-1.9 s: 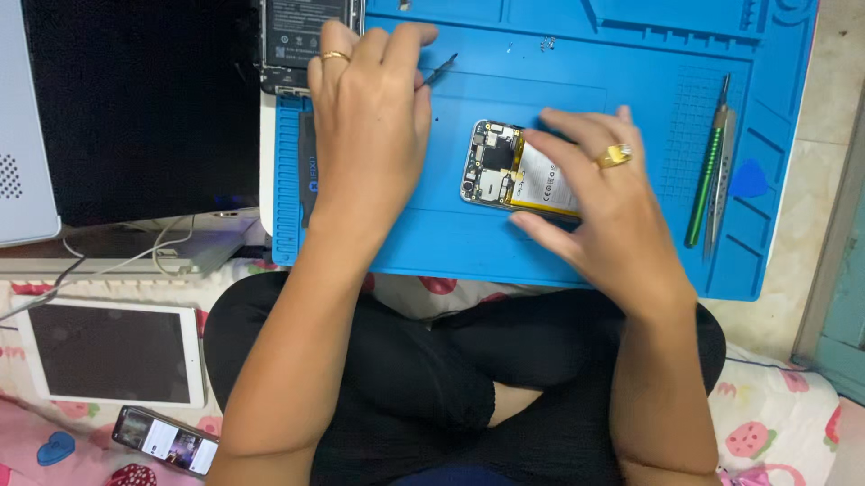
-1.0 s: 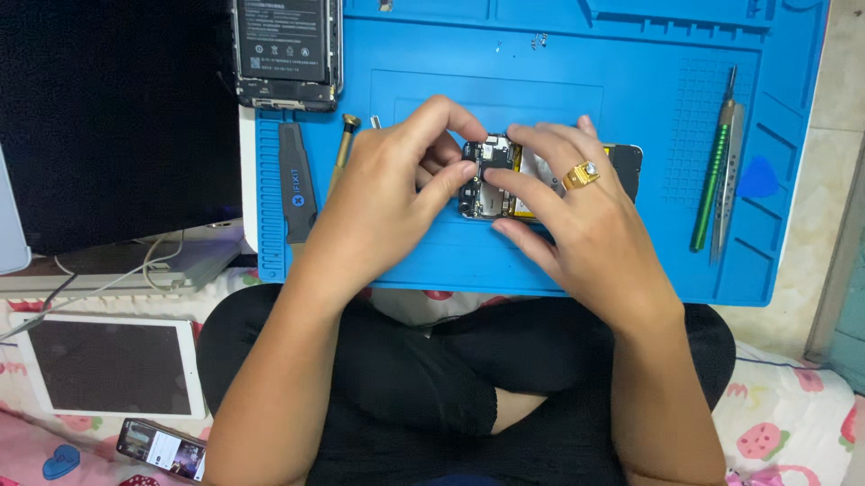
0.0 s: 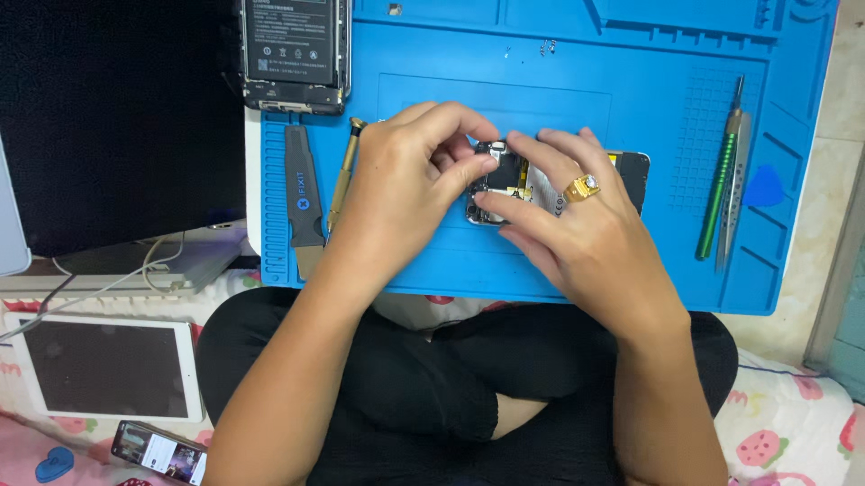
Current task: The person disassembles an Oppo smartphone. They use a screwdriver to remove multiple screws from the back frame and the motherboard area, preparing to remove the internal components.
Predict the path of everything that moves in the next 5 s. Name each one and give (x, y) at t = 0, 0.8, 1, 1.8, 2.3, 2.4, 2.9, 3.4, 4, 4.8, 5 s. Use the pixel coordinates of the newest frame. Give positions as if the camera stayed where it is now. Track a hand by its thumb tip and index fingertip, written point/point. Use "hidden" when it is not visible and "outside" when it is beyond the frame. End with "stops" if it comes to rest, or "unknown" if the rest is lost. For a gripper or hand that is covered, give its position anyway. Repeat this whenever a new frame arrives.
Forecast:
gold precision screwdriver: (345, 173) (345, 173) (345, 173) (345, 173) (363, 150) (357, 141) (504, 29) outside (490, 125) stops
left hand: (496, 163)/(495, 141) (488, 159)/(496, 136) (491, 167)/(497, 140) (468, 183)/(484, 140) (363, 156)/(340, 168) (367, 156)/(350, 165) (515, 30)/(506, 15) outside (495, 129)/(483, 108) (506, 128)/(500, 108) (510, 132)/(503, 112)
right hand: (504, 219)/(482, 202) (503, 219)/(487, 198) (499, 223)/(481, 198) (503, 221)/(474, 201) (506, 218)/(482, 194) (512, 218)/(487, 193) (526, 224)/(499, 199) (529, 231)/(523, 196) (538, 180)/(552, 170) (547, 173)/(555, 176) (549, 174)/(552, 175)

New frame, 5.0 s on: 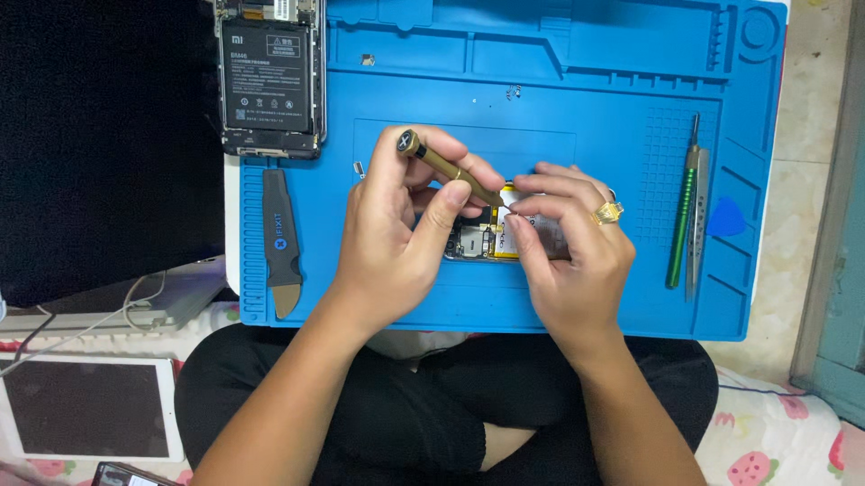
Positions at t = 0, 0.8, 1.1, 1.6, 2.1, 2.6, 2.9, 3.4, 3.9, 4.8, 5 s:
gold precision screwdriver: (453, 173) (419, 153) (424, 153) (446, 166) (455, 157) (456, 150) (457, 156) (442, 137) (528, 58) (456, 176) (457, 175)
left hand: (465, 179)/(460, 158) (441, 173)/(406, 121) (445, 173)/(410, 125) (456, 174)/(450, 142) (463, 157)/(472, 122) (454, 161)/(470, 117) (477, 165)/(468, 116) (452, 157)/(416, 76) (527, 76)/(540, 50) (477, 191)/(444, 156) (480, 190)/(453, 156)
right hand: (514, 210)/(517, 211) (462, 243)/(450, 213) (456, 246)/(451, 213) (455, 247)/(453, 215) (453, 245)/(454, 217) (456, 244)/(453, 216) (456, 244)/(453, 216) (458, 246)/(456, 215) (474, 251)/(468, 226) (508, 212)/(519, 216) (507, 213)/(520, 223)

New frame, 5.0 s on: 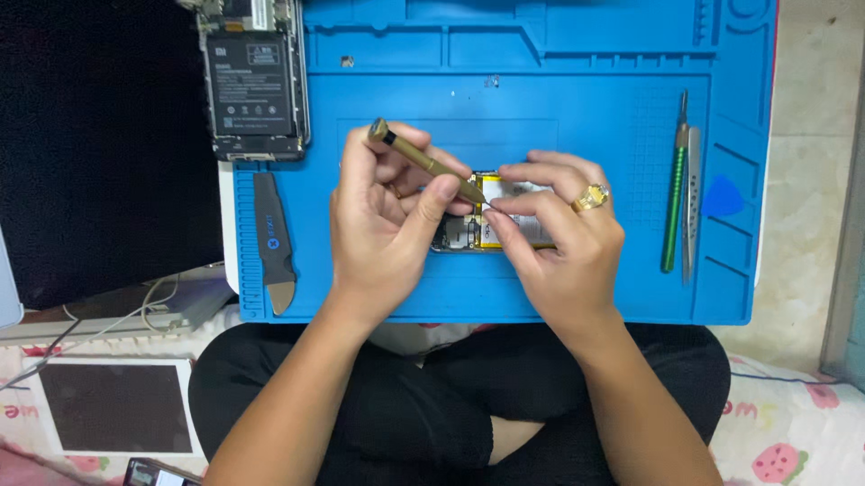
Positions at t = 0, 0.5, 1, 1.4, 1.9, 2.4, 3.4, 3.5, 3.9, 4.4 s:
gold precision screwdriver: (428, 165) (431, 164) (417, 163) (412, 149) (430, 158) (432, 158) (435, 159) (442, 157) (434, 150) (451, 164)
left hand: (451, 177)/(423, 146) (454, 179)/(428, 148) (442, 179)/(396, 114) (430, 169)/(392, 120) (440, 167)/(424, 127) (432, 161)/(447, 132) (449, 154)/(449, 116) (439, 161)/(459, 125) (452, 151)/(440, 113) (466, 174)/(460, 134)
right hand: (485, 200)/(499, 210) (487, 200)/(500, 210) (471, 217)/(491, 178) (449, 237)/(437, 218) (447, 241)/(440, 219) (446, 240)/(436, 219) (447, 241)/(439, 220) (447, 239)/(436, 218) (450, 239)/(439, 221) (454, 241)/(447, 219)

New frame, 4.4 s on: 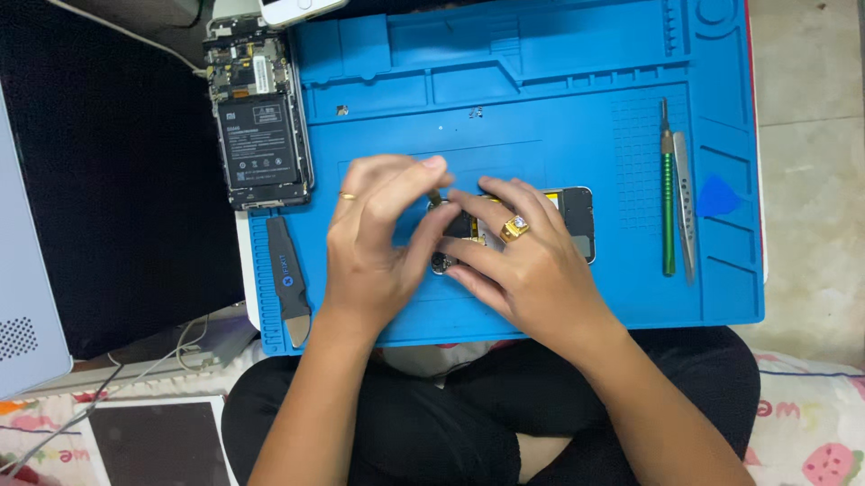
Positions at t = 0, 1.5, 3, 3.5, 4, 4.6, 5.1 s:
gold precision screwdriver: (434, 196) (435, 71) (411, 190) (389, 200) (393, 229) hidden hidden
left hand: (451, 202)/(436, 170) (451, 81)/(407, 21) (437, 192)/(365, 150) (413, 201)/(332, 156) (418, 237)/(374, 208) (436, 232)/(412, 209) (432, 253)/(427, 207)
right hand: (451, 264)/(442, 244) (482, 243)/(470, 231) (484, 229)/(484, 229) (478, 230)/(481, 228) (442, 278)/(444, 269) (442, 279)/(438, 267) (446, 279)/(459, 269)

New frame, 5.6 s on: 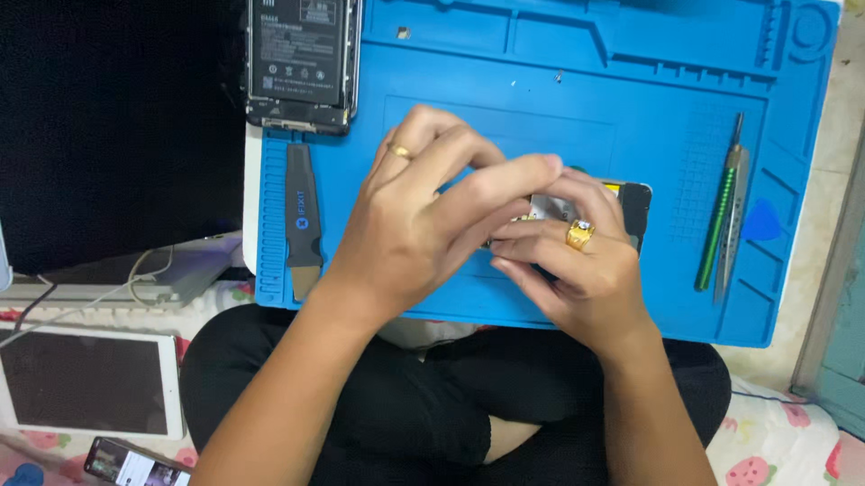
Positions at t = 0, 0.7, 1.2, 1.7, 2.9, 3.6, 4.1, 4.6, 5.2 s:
gold precision screwdriver: hidden hidden (474, 164) (505, 190) (500, 186) (504, 191) (516, 206) (506, 203) (481, 174)
left hand: (524, 186)/(548, 165) (522, 192)/(553, 165) (490, 190)/(441, 97) (513, 218)/(489, 134) (504, 210)/(481, 129) (509, 216)/(489, 139) (518, 230)/(515, 164) (510, 228)/(493, 158) (492, 191)/(485, 141)
right hand: (494, 251)/(505, 248) (498, 248)/(506, 253) (514, 238)/(522, 242) (516, 238)/(524, 244) (510, 239)/(522, 233) (513, 235)/(529, 242) (514, 236)/(528, 239) (511, 244)/(528, 238) (490, 255)/(509, 253)

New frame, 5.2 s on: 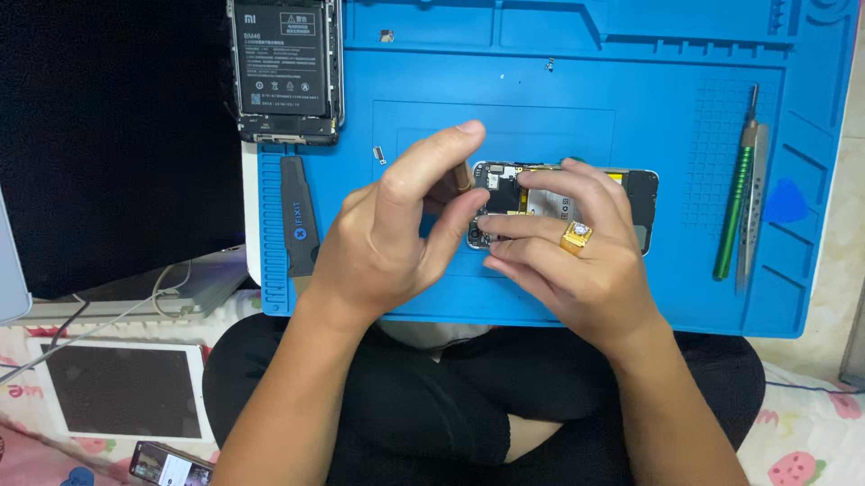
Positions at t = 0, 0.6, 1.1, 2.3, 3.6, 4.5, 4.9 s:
gold precision screwdriver: (462, 175) hidden hidden hidden (501, 207) (516, 225) (466, 205)
left hand: (478, 191)/(460, 143) (495, 215)/(511, 184) (482, 218)/(514, 204) (518, 243)/(521, 207) (511, 230)/(479, 161) (517, 249)/(514, 204) (475, 219)/(466, 172)
right hand: (484, 256)/(503, 253) (489, 251)/(506, 250) (482, 256)/(502, 253) (503, 236)/(523, 232) (509, 237)/(534, 238) (516, 231)/(540, 237) (493, 251)/(517, 180)

